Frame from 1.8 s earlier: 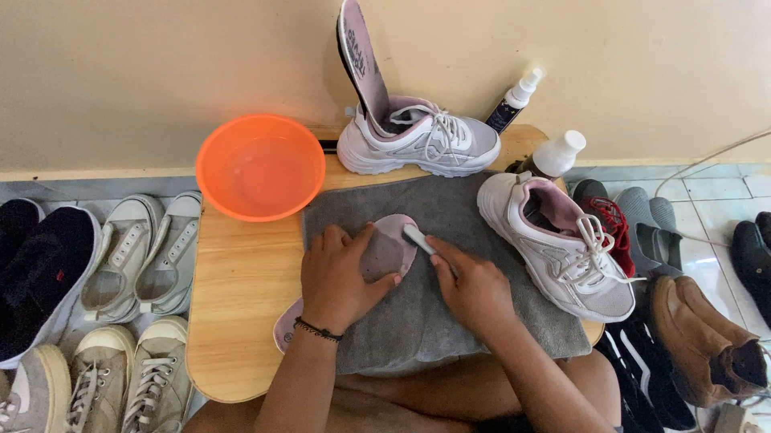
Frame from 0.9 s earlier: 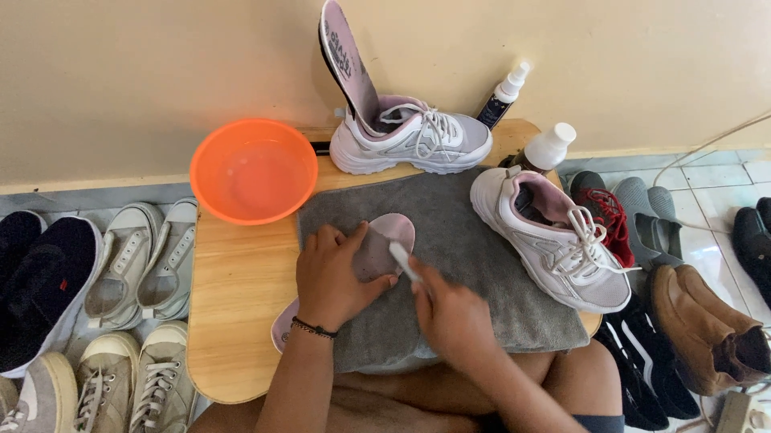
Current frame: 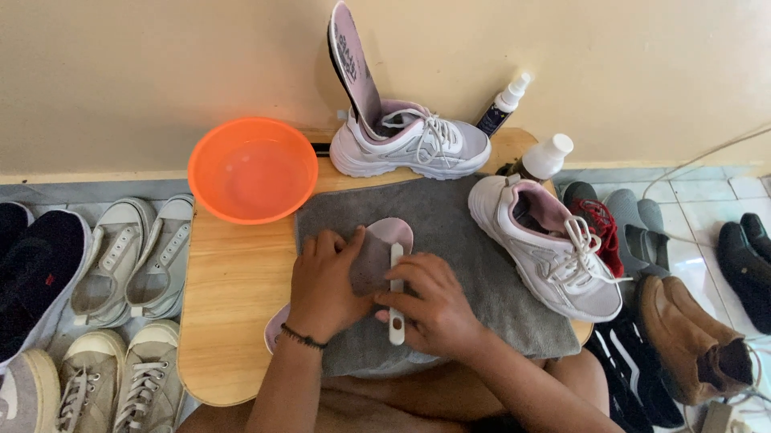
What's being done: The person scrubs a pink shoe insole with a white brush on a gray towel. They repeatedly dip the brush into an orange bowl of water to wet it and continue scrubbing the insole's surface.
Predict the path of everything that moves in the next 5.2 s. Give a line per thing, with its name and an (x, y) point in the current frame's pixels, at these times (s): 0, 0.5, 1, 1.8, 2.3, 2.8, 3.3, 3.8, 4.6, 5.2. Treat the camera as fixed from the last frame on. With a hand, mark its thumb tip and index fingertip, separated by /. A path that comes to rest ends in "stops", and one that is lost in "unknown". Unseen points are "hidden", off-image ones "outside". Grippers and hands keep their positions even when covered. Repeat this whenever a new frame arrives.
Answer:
pink shoe insole: (342, 284) (349, 263) (348, 266) (349, 267) (349, 264) (350, 264) (350, 263) (350, 262) (343, 252) (344, 230)
white cleaning brush: (396, 293) (391, 299) (408, 277) (392, 302) (400, 288) (391, 297) (403, 273) (387, 300) (391, 256) (376, 275)
left hand: (380, 294)/(360, 229) (369, 277)/(362, 242) (372, 277)/(367, 244) (370, 279)/(366, 242) (371, 278)/(367, 241) (370, 278)/(368, 243) (370, 277)/(366, 241) (369, 275)/(366, 240) (361, 282)/(362, 237) (361, 240)/(364, 219)
right hand: (382, 314)/(381, 298) (366, 364)/(391, 336) (372, 309)/(400, 307) (367, 354)/(382, 341) (373, 334)/(386, 325) (366, 350)/(383, 339) (377, 319)/(396, 311) (374, 356)/(394, 344) (365, 302)/(378, 294) (358, 326)/(369, 316)

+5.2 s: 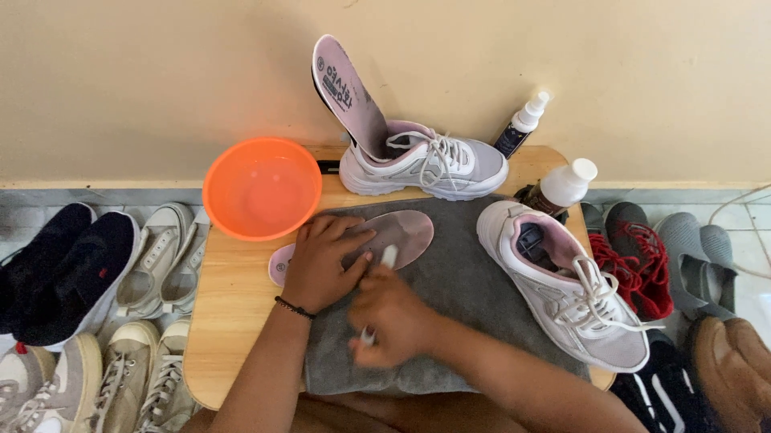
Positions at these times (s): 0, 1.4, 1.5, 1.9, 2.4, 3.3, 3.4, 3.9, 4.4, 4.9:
white cleaning brush: (378, 295) (410, 258) (394, 278) (406, 266) (399, 266) (398, 267) (394, 274) (389, 276) (403, 264) (405, 268)
right hand: (356, 346)/(368, 337) (373, 291)/(391, 287) (362, 323)/(379, 316) (373, 307)/(393, 303) (365, 307)/(385, 302) (368, 305)/(383, 303) (366, 322)/(380, 313) (356, 324)/(373, 313) (364, 305)/(383, 300) (367, 308)/(385, 304)

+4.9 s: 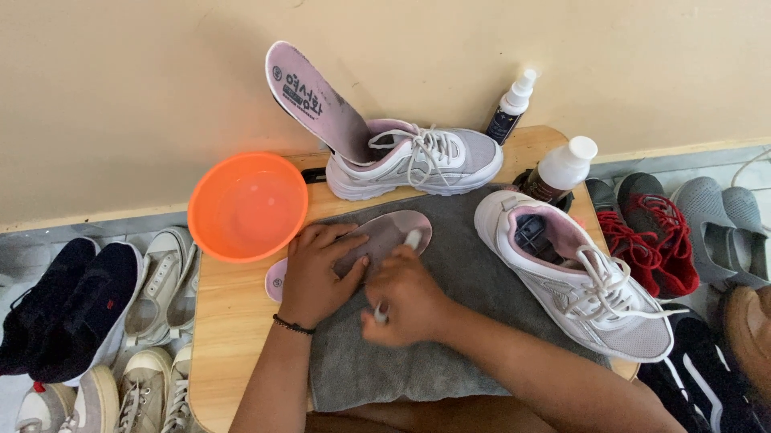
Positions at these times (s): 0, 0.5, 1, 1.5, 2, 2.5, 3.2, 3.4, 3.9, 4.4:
white cleaning brush: (398, 274) (396, 277) (412, 257) (392, 290) (404, 270) (397, 279) (415, 254) (404, 275) (405, 263) (390, 292)
right hand: (362, 320)/(380, 313) (363, 324)/(384, 318) (372, 286)/(391, 287) (367, 340)/(385, 333) (371, 312)/(383, 306) (370, 336)/(390, 327) (379, 289)/(398, 289) (372, 315)/(393, 314) (374, 305)/(387, 301) (367, 343)/(385, 338)

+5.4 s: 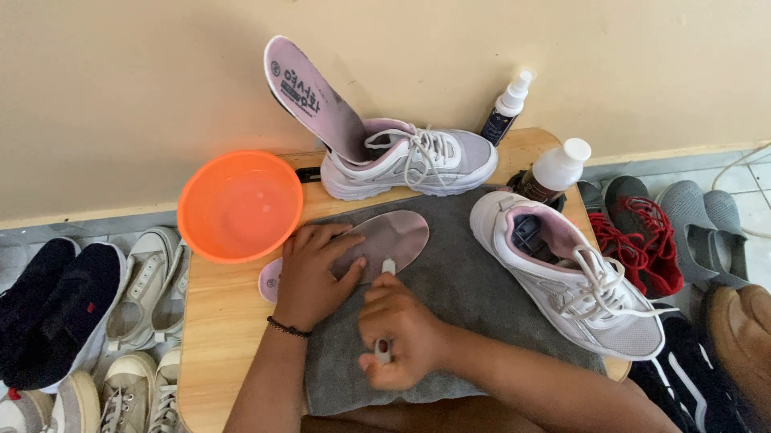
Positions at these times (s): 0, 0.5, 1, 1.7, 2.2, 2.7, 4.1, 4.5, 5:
white cleaning brush: (385, 309) (234, 272) (281, 247) (349, 211) (374, 273) (395, 249) (372, 275) (375, 267) (360, 273)
left hand: (361, 263)/(361, 241) (369, 267)/(368, 245) (374, 269)/(368, 245) (359, 260)/(360, 238) (363, 270)/(362, 234) stops
right hand: (368, 363)/(389, 352) (197, 347)/(238, 325) (192, 263)/(226, 277) (404, 182)/(393, 211) (340, 324)/(367, 316) (352, 278)/(372, 281) (341, 323)/(363, 318) (347, 315)/(364, 311) (317, 325)/(346, 312)

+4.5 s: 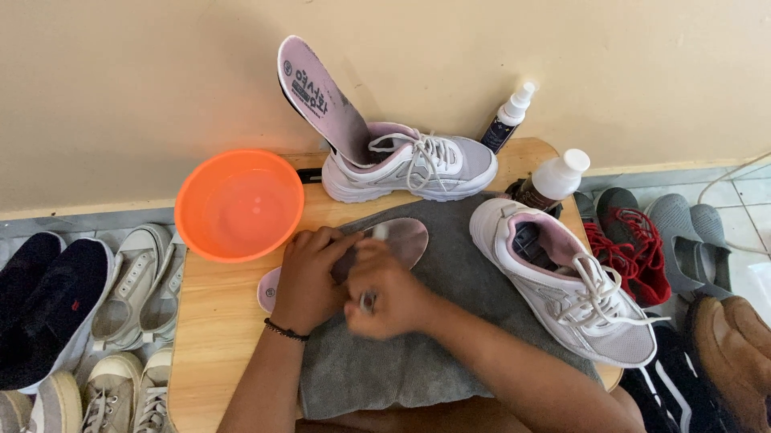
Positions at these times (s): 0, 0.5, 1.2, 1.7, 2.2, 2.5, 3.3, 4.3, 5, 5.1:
white cleaning brush: (373, 267) (360, 272) (215, 244) (214, 240) (370, 266) (374, 274) (406, 247) (378, 268) (379, 263) (396, 254)
right hand: (344, 314)/(361, 311) (316, 323)/(345, 311) (160, 277)/(198, 275) (155, 278)/(191, 271) (312, 292)/(345, 295) (327, 296)/(352, 297) (359, 261)/(370, 268) (337, 307)/(358, 308) (350, 298)/(373, 304) (351, 285)/(372, 289)

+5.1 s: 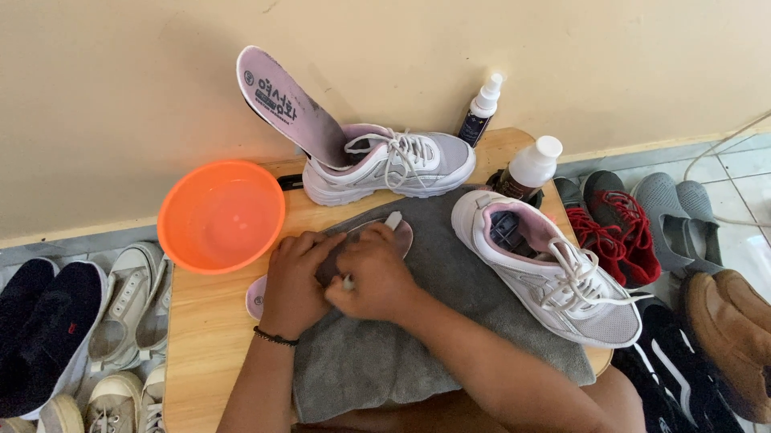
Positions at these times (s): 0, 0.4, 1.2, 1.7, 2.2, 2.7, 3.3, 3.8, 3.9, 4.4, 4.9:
pink shoe insole: (331, 267) (334, 265) (332, 266) (333, 266) (333, 266) (334, 266) (331, 265) (342, 284) (343, 282) (340, 271) (336, 273)
white cleaning brush: (372, 250) (369, 255) (346, 284) (355, 277) (364, 270) (341, 311) (341, 310) (400, 232) (395, 230) (391, 224) (382, 220)
left hand: (346, 280)/(343, 234) (346, 281)/(344, 235) (331, 275)/(342, 237) (329, 272)/(342, 238) (338, 266)/(343, 237) (326, 265)/(340, 240) (322, 267)/(333, 240) (316, 273)/(325, 243) (318, 272)/(323, 241) (317, 269)/(313, 234) (320, 274)/(310, 235)
right hand: (330, 284)/(351, 286) (330, 285)/(348, 290) (332, 331)/(353, 325) (322, 318)/(336, 319) (325, 303)/(341, 309) (314, 362)/(336, 359) (334, 357)/(354, 349) (415, 219)/(396, 226) (415, 217)/(392, 221) (410, 205)/(382, 210) (388, 203)/(371, 218)

